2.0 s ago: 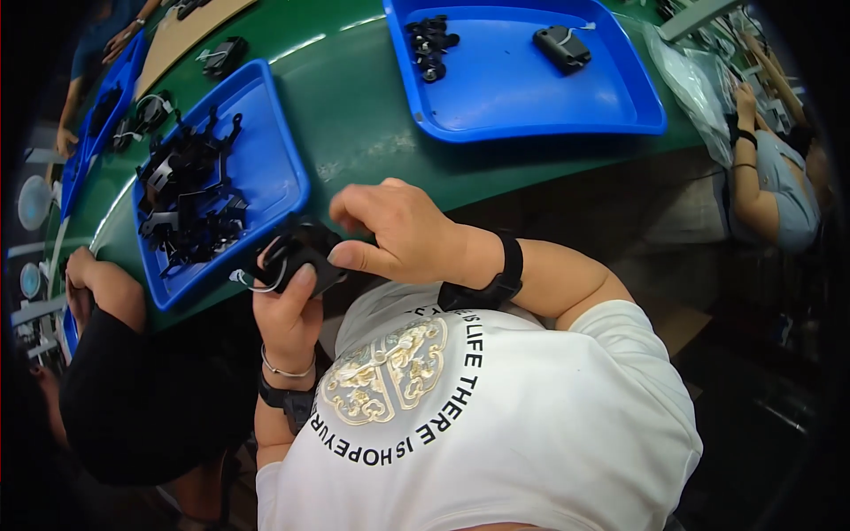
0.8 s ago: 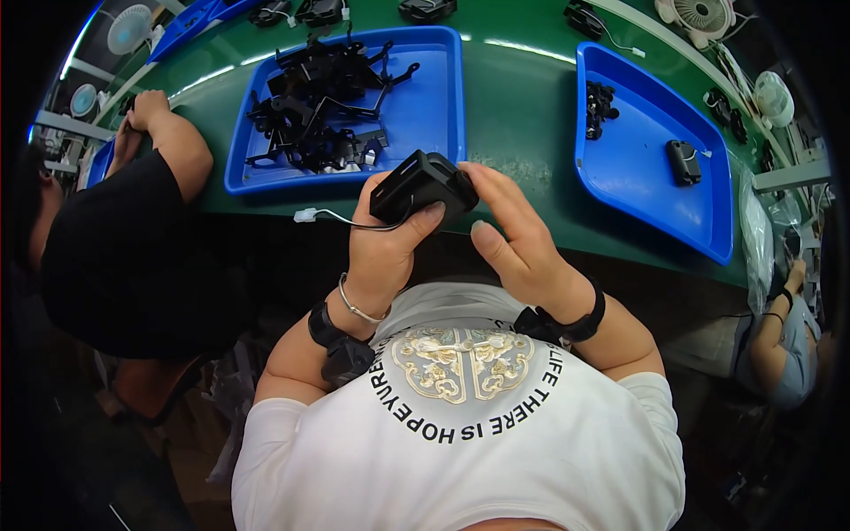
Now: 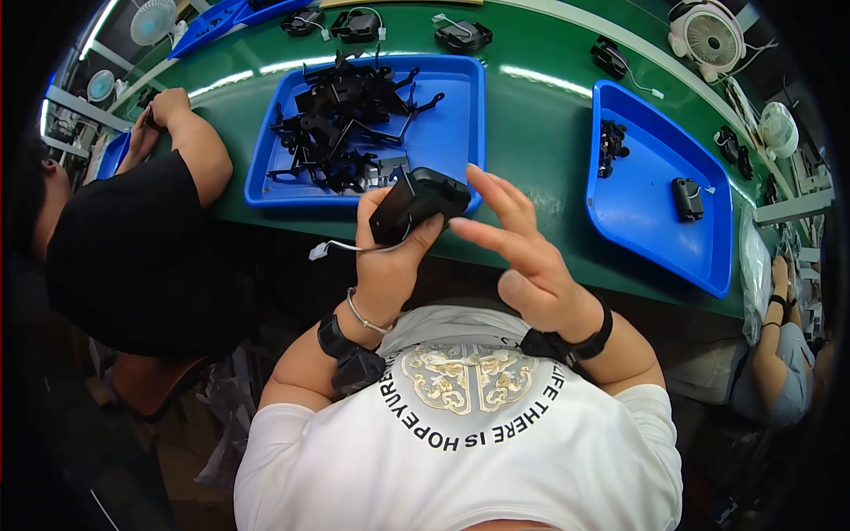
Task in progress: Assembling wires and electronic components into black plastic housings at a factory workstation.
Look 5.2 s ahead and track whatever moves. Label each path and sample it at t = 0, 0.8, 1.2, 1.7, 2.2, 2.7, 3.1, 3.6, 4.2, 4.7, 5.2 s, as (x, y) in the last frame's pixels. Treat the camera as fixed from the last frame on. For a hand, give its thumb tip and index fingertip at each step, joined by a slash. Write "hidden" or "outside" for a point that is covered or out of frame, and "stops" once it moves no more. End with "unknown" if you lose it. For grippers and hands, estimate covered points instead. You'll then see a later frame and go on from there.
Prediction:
black wired housing with bracket: (417, 204) (416, 208) (415, 208) (448, 233) (472, 236) (469, 237) (459, 235) (452, 234) (473, 227) stops
left hand: (439, 219)/(411, 191) (433, 221)/(397, 192) (434, 222)/(394, 190) (447, 238)/(434, 194) (429, 217)/(447, 191) (424, 216)/(438, 190) (417, 217)/(434, 193) (410, 212)/(431, 193) (437, 228)/(443, 196) (433, 215)/(451, 199) (440, 211)/(455, 192)
right hand: (490, 255)/(466, 194) (499, 233)/(470, 169) (481, 243)/(464, 178) (493, 229)/(476, 186) (509, 209)/(497, 183) (510, 214)/(494, 191) (504, 209)/(487, 186) (500, 221)/(477, 199) (510, 217)/(498, 190) (515, 218)/(501, 187) (523, 227)/(514, 185)

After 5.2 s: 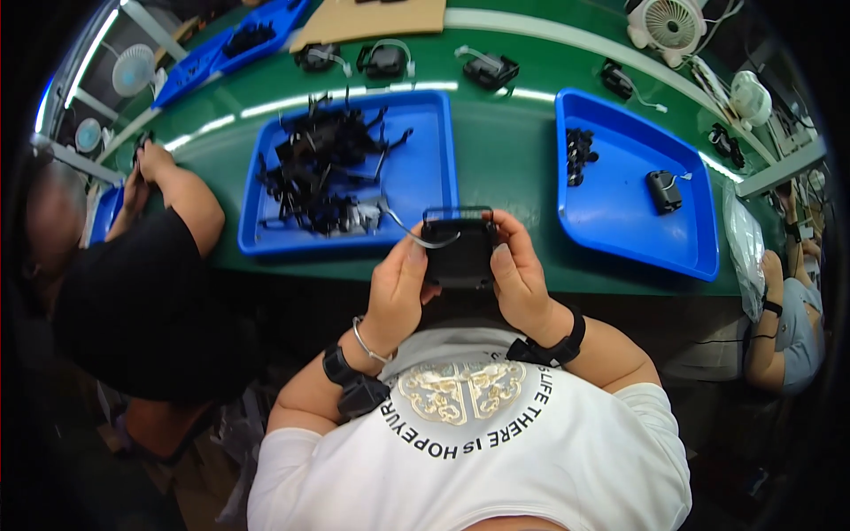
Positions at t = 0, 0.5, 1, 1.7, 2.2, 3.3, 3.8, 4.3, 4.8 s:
black wired housing with bracket: (460, 251) (468, 214) (558, 63) (589, 78) (589, 67) stops
black wired housing: hidden hidden hidden hidden hidden outside outside outside (460, 219)
left hand: (418, 243)/(432, 223) (426, 201)/(447, 178) (425, 283)/(443, 239) (389, 300)/(400, 284) (395, 291)/(394, 291) (380, 348)/(396, 342) (390, 277)/(393, 253) (383, 241)/(384, 225) (437, 267)/(422, 219)
right hand: (497, 248)/(485, 210) (510, 199)/(492, 174) (586, 56)/(571, 53) (602, 66)/(607, 76) outside outside outside (518, 5)/outside (482, 242)/(467, 172)

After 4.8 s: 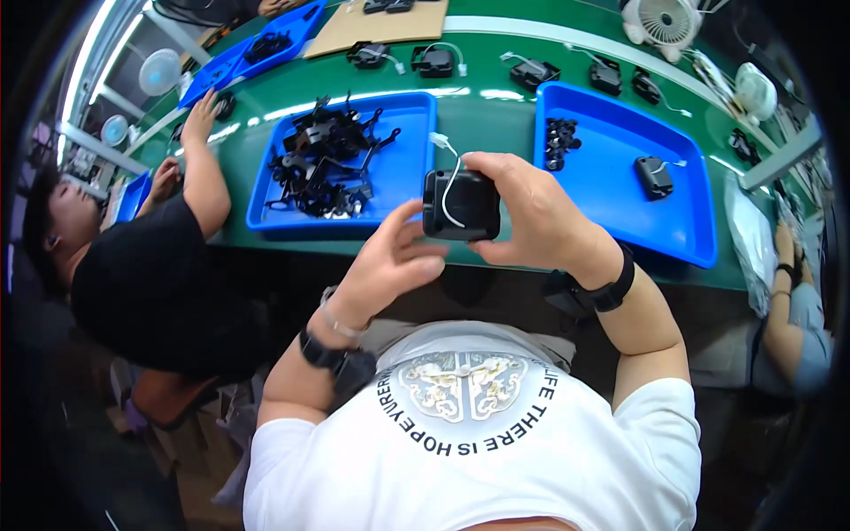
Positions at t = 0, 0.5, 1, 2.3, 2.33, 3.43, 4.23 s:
black wired housing: (461, 204) (418, 250) (352, 261) (378, 244) (381, 243) (427, 230) (461, 247)
black metal U-bracket: hidden hidden hidden (435, 223) (438, 223) (459, 257) (477, 285)
left hand: (436, 253)/(429, 209) (414, 261)/(408, 221) (341, 255)/(351, 236) (374, 240)/(377, 222) (381, 243)/(381, 223) (421, 238)/(425, 210) (464, 258)/(447, 212)
right hand: (484, 233)/(468, 157) (465, 258)/(439, 194) (409, 222)/(392, 198) (444, 274)/(423, 264) (445, 278)/(423, 268) (457, 266)/(444, 209) (575, 168)/(578, 150)

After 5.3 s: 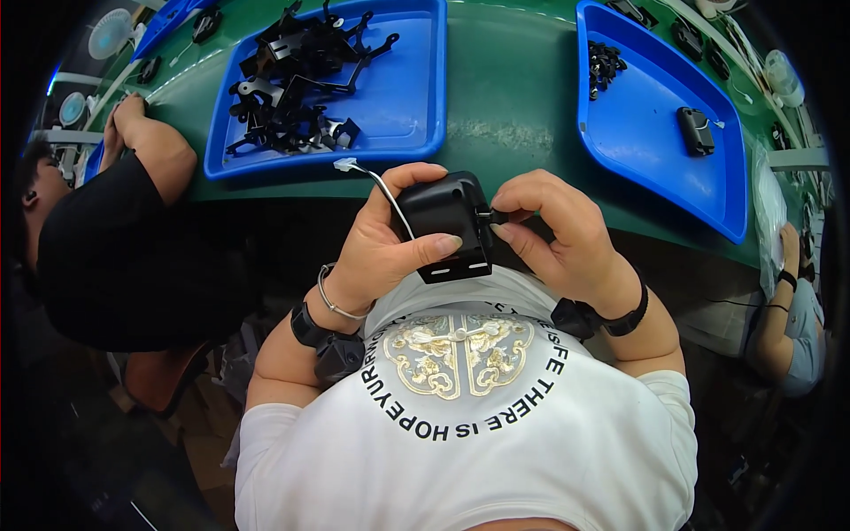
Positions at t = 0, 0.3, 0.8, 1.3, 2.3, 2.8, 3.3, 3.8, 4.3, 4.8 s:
black wired housing: (442, 218) (445, 216) (444, 212) (440, 212) (393, 189) (368, 175) (355, 169) (355, 165) (351, 173) (346, 168)
black metal U-bracket: (456, 269) (456, 268) (457, 260) (454, 259) (431, 208) (413, 208) (404, 192) (404, 189) (401, 206) (396, 202)
black knob screw: (497, 216) (497, 215) (494, 203) (490, 204) (436, 178) (400, 154) (374, 153) (397, 144) (377, 152) (373, 146)
left hand: (456, 245)/(440, 171) (460, 243)/(446, 170) (463, 235)/(442, 166) (461, 233)/(437, 166) (424, 211)/(382, 168) (396, 193)/(355, 162) (388, 183)/(347, 155) (383, 180)/(341, 152) (382, 184)/(339, 161) (381, 181)/(334, 156)
right hand: (507, 227)/(501, 204) (508, 220)/(504, 200) (498, 206)/(502, 189) (488, 209)/(498, 208) (462, 261)/(437, 176) (441, 223)/(429, 145) (439, 289)/(386, 203) (430, 205)/(394, 137) (422, 219)/(399, 132) (415, 247)/(373, 171)

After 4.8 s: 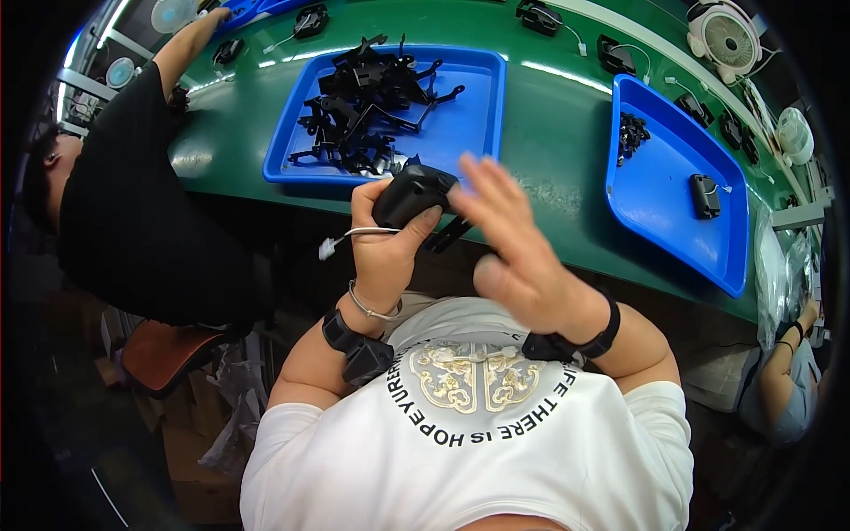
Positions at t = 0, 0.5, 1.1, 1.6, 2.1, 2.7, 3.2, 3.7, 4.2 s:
black wired housing: (410, 196) (439, 207) (486, 277) (488, 289) (470, 238) (475, 224) (471, 227) (475, 233) (481, 232)
black metal U-bracket: (449, 234) (468, 241) (509, 299) (512, 288) (466, 196) (464, 181) (459, 183) (470, 193) (479, 205)
black knob screw: hidden hidden hidden hidden (592, 249) (515, 224) (531, 229) (520, 237) (524, 240)
left hand: (439, 213)/(401, 184) (452, 222)/(428, 186) (480, 317)/(489, 246) (472, 304)/(499, 231) (462, 234)/(463, 189) (476, 222)/(456, 181) (469, 223)/(446, 177) (478, 232)/(460, 185) (493, 248)/(479, 193)
right hand: (468, 272)/(444, 204) (471, 249)/(477, 184) (509, 266)/(496, 213) (617, 161)/(614, 152) (599, 244)/(598, 243) (517, 243)/(517, 219) (522, 249)/(524, 225) (520, 247)/(525, 226) (520, 230)/(530, 241)

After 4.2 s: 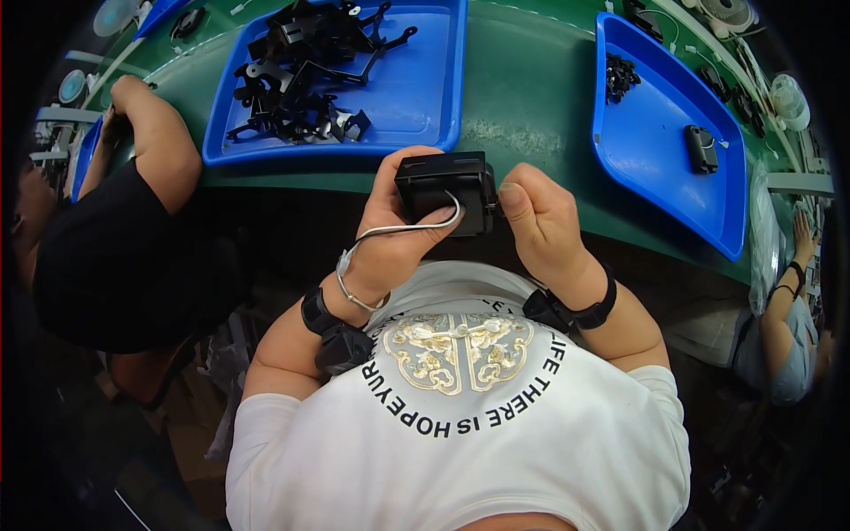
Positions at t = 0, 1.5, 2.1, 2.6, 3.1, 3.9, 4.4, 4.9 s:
black wired housing: (445, 196) (435, 196) (445, 203) (449, 183) (435, 175) (419, 214) (430, 188) (436, 207)
black metal U-bracket: (440, 165) (430, 165) (444, 191) (433, 171) (408, 163) (402, 207) (407, 175) (421, 199)
left hand: (461, 214)/(439, 150) (454, 214)/(431, 157) (460, 225)/(438, 159) (455, 207)/(438, 149) (438, 202)/(421, 144) (413, 222)/(399, 173) (434, 215)/(420, 158) (446, 231)/(427, 174)
right hand: (492, 191)/(506, 202) (510, 185)/(504, 185) (499, 186)/(491, 175) (503, 183)/(494, 156) (493, 184)/(490, 170) (461, 198)/(459, 179) (486, 195)/(478, 170) (488, 213)/(483, 185)

